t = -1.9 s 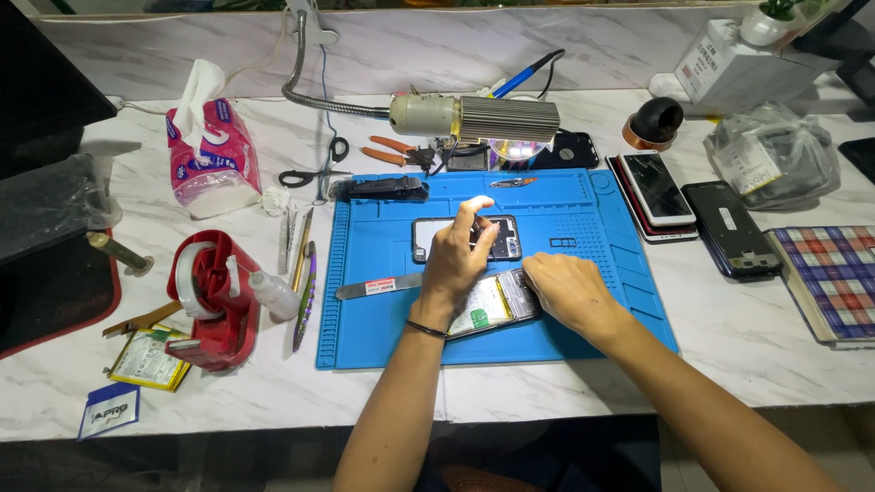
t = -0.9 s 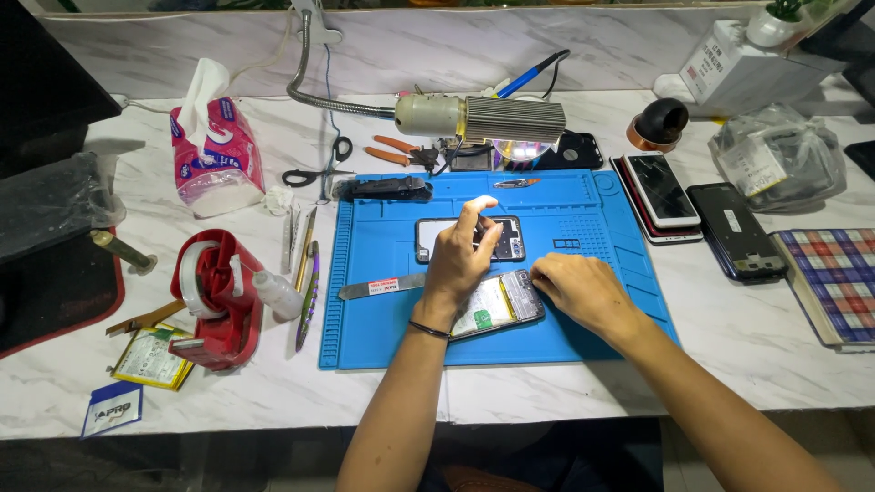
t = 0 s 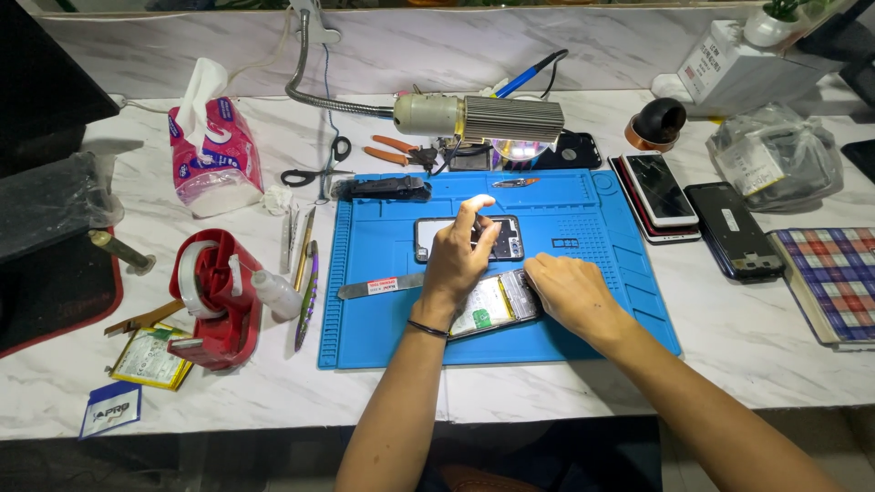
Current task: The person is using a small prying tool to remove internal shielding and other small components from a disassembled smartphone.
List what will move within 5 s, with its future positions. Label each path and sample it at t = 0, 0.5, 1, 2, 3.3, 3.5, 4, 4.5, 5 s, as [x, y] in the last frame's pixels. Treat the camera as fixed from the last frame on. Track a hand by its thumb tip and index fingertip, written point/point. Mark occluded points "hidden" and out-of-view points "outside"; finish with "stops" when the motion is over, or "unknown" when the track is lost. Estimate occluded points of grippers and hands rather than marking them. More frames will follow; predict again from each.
black precision screwdriver: [479, 230] [479, 229] [478, 230] [542, 269] stops
left hand: [494, 225]/[490, 201] [492, 226]/[489, 202] [497, 226]/[493, 202] [553, 273]/[572, 249] stops
right hand: [539, 279]/[539, 282] [537, 278]/[540, 281] [544, 276]/[533, 268] [542, 286]/[547, 295] stops

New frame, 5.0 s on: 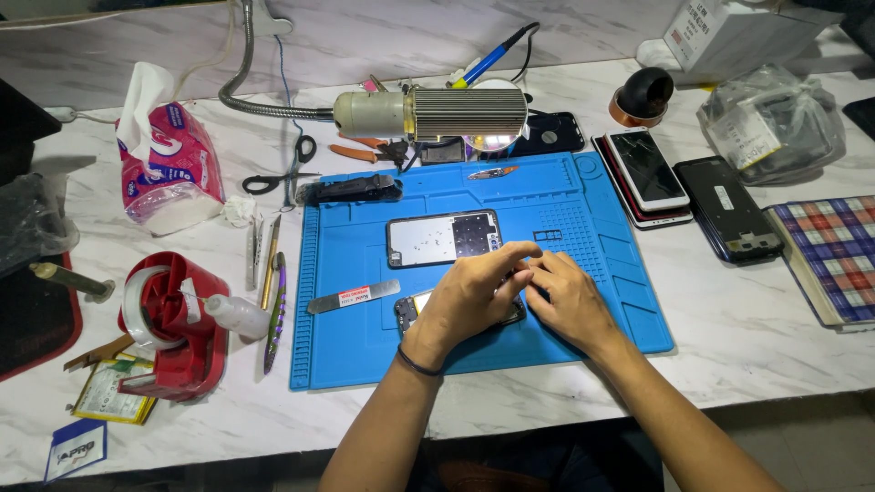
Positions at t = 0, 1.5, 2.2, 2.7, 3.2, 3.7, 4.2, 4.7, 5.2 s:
black precision screwdriver: [518, 268] [455, 239] [454, 243] [452, 243] [469, 248] [421, 226] [348, 328] [326, 353] [326, 353]
left hand: [528, 276]/[545, 249] [481, 233]/[476, 210] [483, 237]/[482, 211] [482, 237]/[480, 211] [500, 248]/[499, 219] [421, 233]/[442, 198] [350, 338]/[357, 312] [431, 352]/[426, 269] [428, 354]/[399, 261]
right hand: [524, 283]/[533, 294] [522, 302]/[516, 298] [525, 292]/[525, 304] [523, 294]/[525, 302] [526, 287]/[525, 291] [522, 287]/[552, 315] stops

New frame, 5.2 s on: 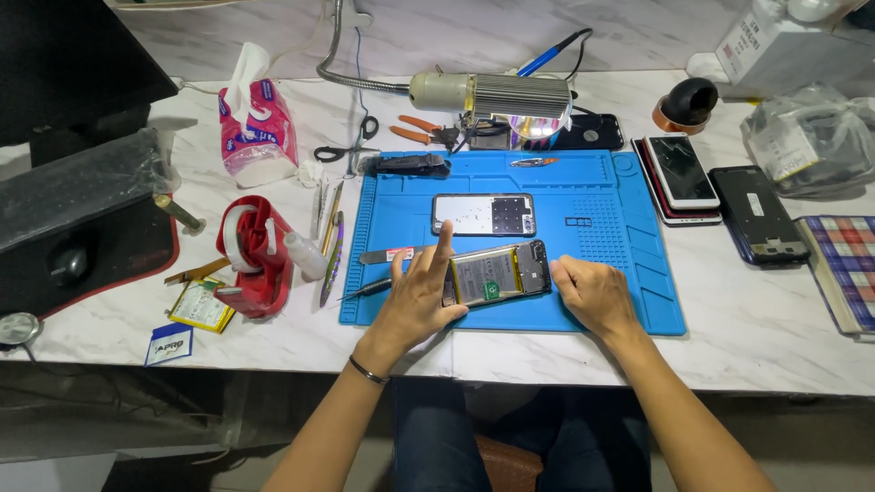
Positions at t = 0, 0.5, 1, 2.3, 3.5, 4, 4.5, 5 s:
opened smartphone with exposed battery: [494, 275] [486, 276] [494, 288] [514, 309] [514, 318] stops
black motherboard shield cover: [533, 267] [527, 265] [526, 270] [501, 268] [514, 273] hidden hidden hidden
left hand: [461, 311]/[448, 223] [464, 314]/[440, 239] [467, 330]/[473, 265] [527, 349]/[530, 332] [496, 283]/[532, 235] [498, 284]/[538, 232] stops
right hand: [553, 261]/[576, 292] [555, 264]/[579, 295] [563, 260]/[584, 293] [540, 308]/[528, 294] [532, 311]/[520, 301] stops

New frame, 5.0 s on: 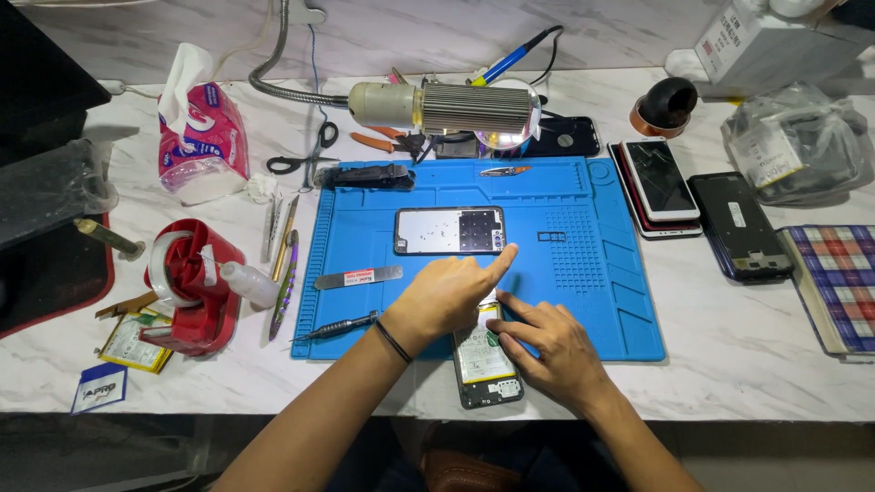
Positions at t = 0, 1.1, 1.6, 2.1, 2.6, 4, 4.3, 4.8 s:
black motherboard shield cover: hidden hidden hidden hidden [486, 290] [414, 268] [431, 239] [435, 219]
left hand: [467, 304]/[511, 246] [474, 300]/[524, 259] [477, 296]/[525, 257] [476, 303]/[529, 259] [465, 305]/[506, 233] [409, 287]/[404, 208] [431, 256]/[405, 183] [453, 229]/[414, 165]
right hand: [502, 335]/[490, 330] [501, 335]/[492, 334] [501, 336]/[494, 333] [500, 337]/[493, 332] [502, 336]/[491, 330] [504, 336]/[491, 330] [505, 335]/[490, 326] [506, 336]/[494, 302]

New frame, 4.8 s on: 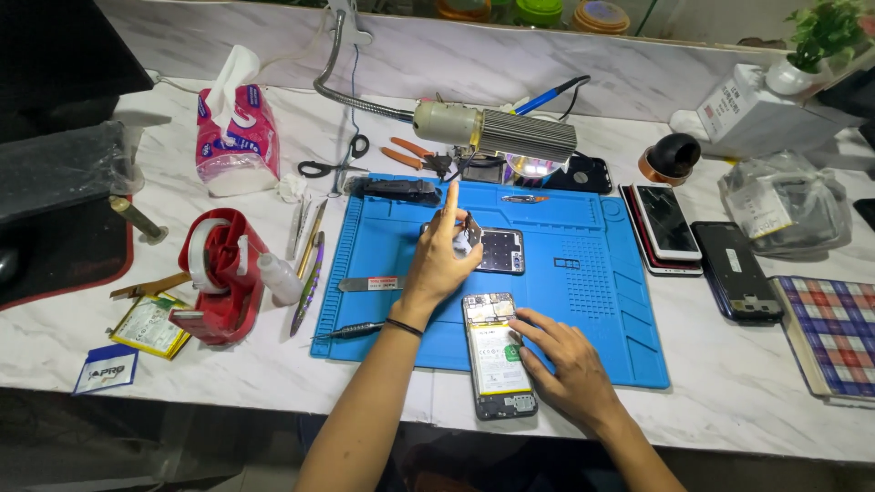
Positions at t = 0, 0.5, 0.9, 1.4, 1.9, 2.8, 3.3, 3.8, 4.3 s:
black motherboard shield cover: [465, 236] [467, 238] [474, 240] [488, 241] stops
left hand: [479, 248]/[452, 184] [467, 253]/[474, 222] [481, 258]/[479, 218] [482, 258]/[481, 217] [480, 262]/[474, 227] stops
right hand: [521, 355]/[512, 321] [524, 353]/[515, 323] [522, 303]/[514, 276] [502, 262]/[500, 209] [509, 267]/[519, 225] [502, 274]/[495, 243] [522, 266]/[506, 248] stops

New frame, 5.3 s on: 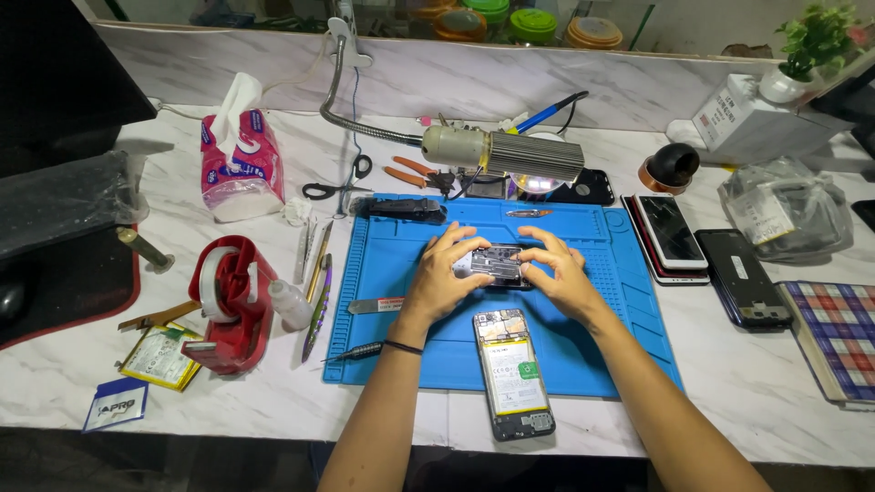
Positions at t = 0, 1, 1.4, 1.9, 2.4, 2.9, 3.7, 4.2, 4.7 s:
left hand: [490, 283]/[489, 246] [487, 278]/[481, 242] [493, 282]/[483, 248] [493, 282]/[483, 249] [492, 280]/[483, 244] [494, 278]/[481, 235] [488, 275]/[476, 213] [484, 256]/[479, 249] [480, 250]/[476, 244]
right hand: [520, 269]/[514, 266] [516, 262]/[508, 258] [503, 281]/[493, 243] [504, 275]/[482, 253] [503, 276]/[489, 248] [506, 271]/[486, 254] [506, 264]/[489, 244] [508, 255]/[483, 238] [498, 260]/[477, 241]

